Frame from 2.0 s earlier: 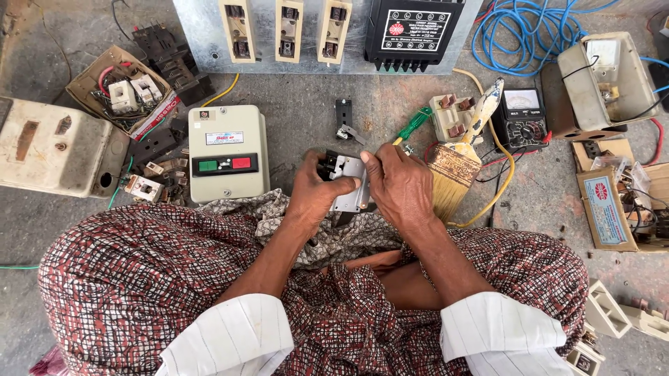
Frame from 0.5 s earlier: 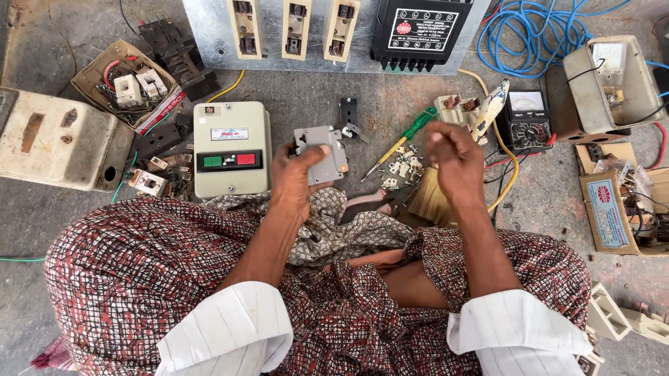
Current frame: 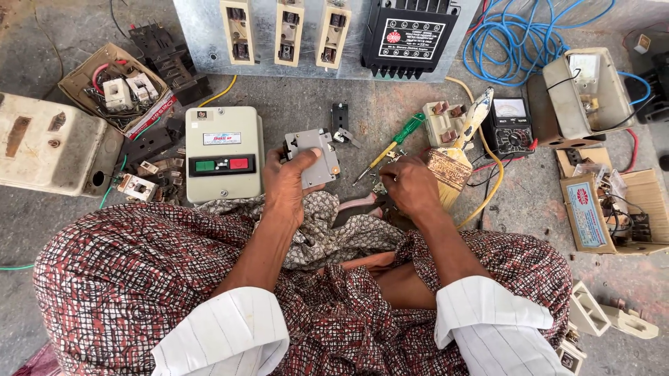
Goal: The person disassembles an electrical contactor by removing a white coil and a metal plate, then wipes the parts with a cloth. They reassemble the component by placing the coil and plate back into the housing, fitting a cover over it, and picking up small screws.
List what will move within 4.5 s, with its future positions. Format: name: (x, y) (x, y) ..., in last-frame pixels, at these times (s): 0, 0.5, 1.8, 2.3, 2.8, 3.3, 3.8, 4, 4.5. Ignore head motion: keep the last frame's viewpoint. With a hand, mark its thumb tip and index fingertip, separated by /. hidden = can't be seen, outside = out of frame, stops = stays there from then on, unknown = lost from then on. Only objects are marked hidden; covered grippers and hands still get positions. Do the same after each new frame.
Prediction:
left hand: (316, 155)/(291, 146) (320, 157)/(298, 146) (329, 162)/(298, 148) (329, 163)/(306, 149) stops
right hand: (383, 178)/(381, 171) (371, 184)/(377, 181) (325, 194)/(327, 190) (325, 198)/(327, 188) (324, 196)/(328, 183) (328, 200)/(325, 191) (329, 201)/(325, 190) (327, 203)/(327, 184) (327, 201)/(327, 185)

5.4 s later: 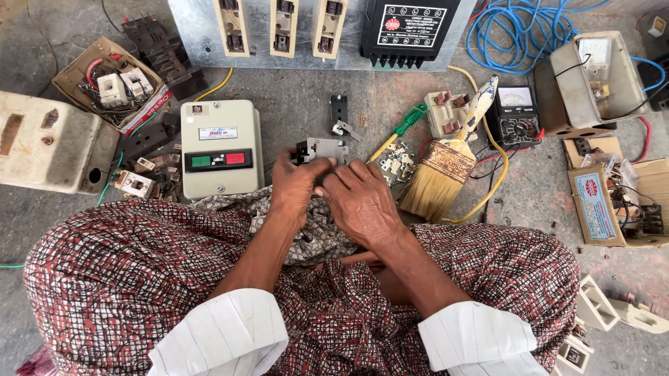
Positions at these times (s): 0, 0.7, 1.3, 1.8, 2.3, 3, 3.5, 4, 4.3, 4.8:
grey electrical contactor: (322, 158) (318, 161) (337, 173) (338, 174) (332, 170) (336, 173) (337, 175) (336, 177) (337, 178) (337, 184)
left hand: (330, 161)/(300, 149) (327, 158)/(296, 145) (339, 172)/(315, 153) (341, 172)/(320, 157) (333, 167)/(328, 157) (339, 171)/(328, 160) (339, 174)/(325, 160) (340, 175)/(322, 160) (341, 177)/(321, 163) (344, 185)/(325, 166)
right hand: (324, 191)/(330, 184) (378, 173)/(381, 172) (361, 168)/(363, 165) (380, 153)/(378, 145) (375, 172)/(376, 163) (386, 157)/(384, 152) (360, 171)/(355, 162) (352, 174)/(348, 163) (350, 172)/(346, 161) (346, 164)/(342, 154)

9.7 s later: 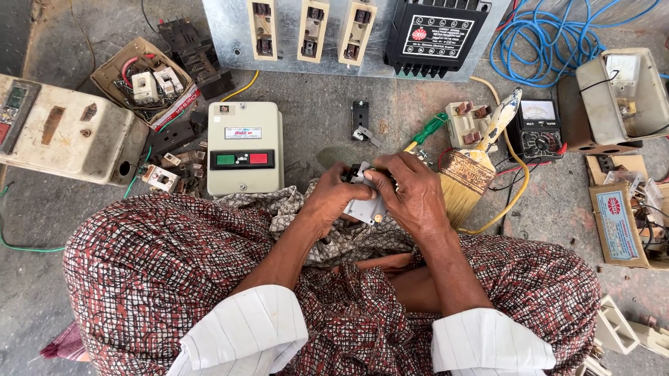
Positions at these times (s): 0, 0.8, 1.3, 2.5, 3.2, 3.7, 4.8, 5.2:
grey electrical contactor: (363, 193) (361, 192) (362, 192) (354, 144) (367, 164) (370, 165) stops
left hand: (371, 197)/(343, 167) (370, 195)/(339, 168) (370, 195)/(346, 170) (356, 141)/(337, 136) (371, 161)/(354, 150) (374, 164)/(346, 149) (373, 170)/(345, 155) (376, 168)/(347, 155)
right hand: (369, 176)/(376, 159) (369, 173)/(374, 162) (371, 174)/(377, 164) (430, 162)/(426, 159) (427, 193)/(424, 185) (418, 207)/(414, 194) (450, 169)/(444, 157) (430, 171)/(428, 164)

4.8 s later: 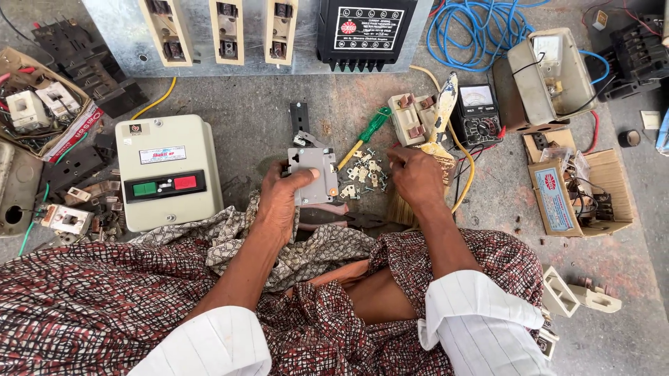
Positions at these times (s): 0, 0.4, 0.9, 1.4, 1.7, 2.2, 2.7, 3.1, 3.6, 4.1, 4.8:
grey electrical contactor: (313, 174) (315, 174) (295, 162) (296, 162) (299, 164) (299, 164) (289, 160) (285, 159) (283, 166) (249, 181) (245, 181)
grey patterned cloth: (298, 251) (298, 251) (298, 251) (298, 251) (298, 251) (298, 251) (298, 251) (298, 251) (298, 251) (298, 251) (274, 254)
left hand: (315, 175)/(285, 160) (317, 174)/(287, 160) (295, 164)/(276, 150) (296, 162)/(282, 149) (299, 167)/(271, 154) (300, 166)/(272, 155) (289, 160)/(279, 147) (286, 160)/(275, 147) (283, 166)/(271, 155) (250, 180)/(236, 175) (242, 180)/(239, 165)
right hand: (395, 163)/(389, 151) (375, 168)/(373, 161) (374, 178)/(368, 164) (387, 169)/(376, 156) (394, 177)/(378, 163) (402, 181)/(396, 170) (370, 183)/(370, 176) (361, 179)/(361, 175) (325, 216)/(322, 200) (332, 218)/(327, 200) (283, 233)/(284, 209)

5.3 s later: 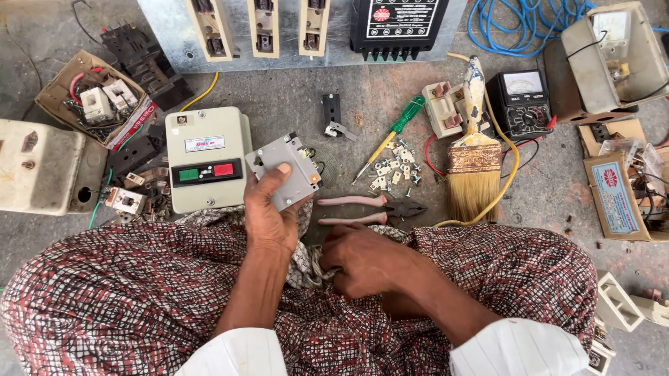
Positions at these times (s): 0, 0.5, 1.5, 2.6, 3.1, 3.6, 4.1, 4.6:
grey electrical contactor: (283, 171) (288, 190) (336, 188) (320, 186) (324, 185) (330, 186) (345, 164) (339, 165)
pink-handled pliers: (376, 210) (376, 210) (372, 210) (379, 192) stops
grey patterned cloth: (305, 259) (334, 240) stops
left hand: (283, 174)/(268, 151) (288, 188)/(277, 176) (338, 190)/(309, 172) (325, 188)/(306, 172) (327, 188)/(306, 171) (331, 188)/(313, 171) (349, 165)/(321, 152) (341, 168)/(324, 145)
right hand: (346, 280)/(335, 275) (361, 210)/(363, 198) (389, 219)/(377, 191) (417, 184)/(396, 165) (414, 191)/(392, 172) (422, 160)/(411, 116) (427, 177)/(413, 153) (424, 166)/(417, 149)

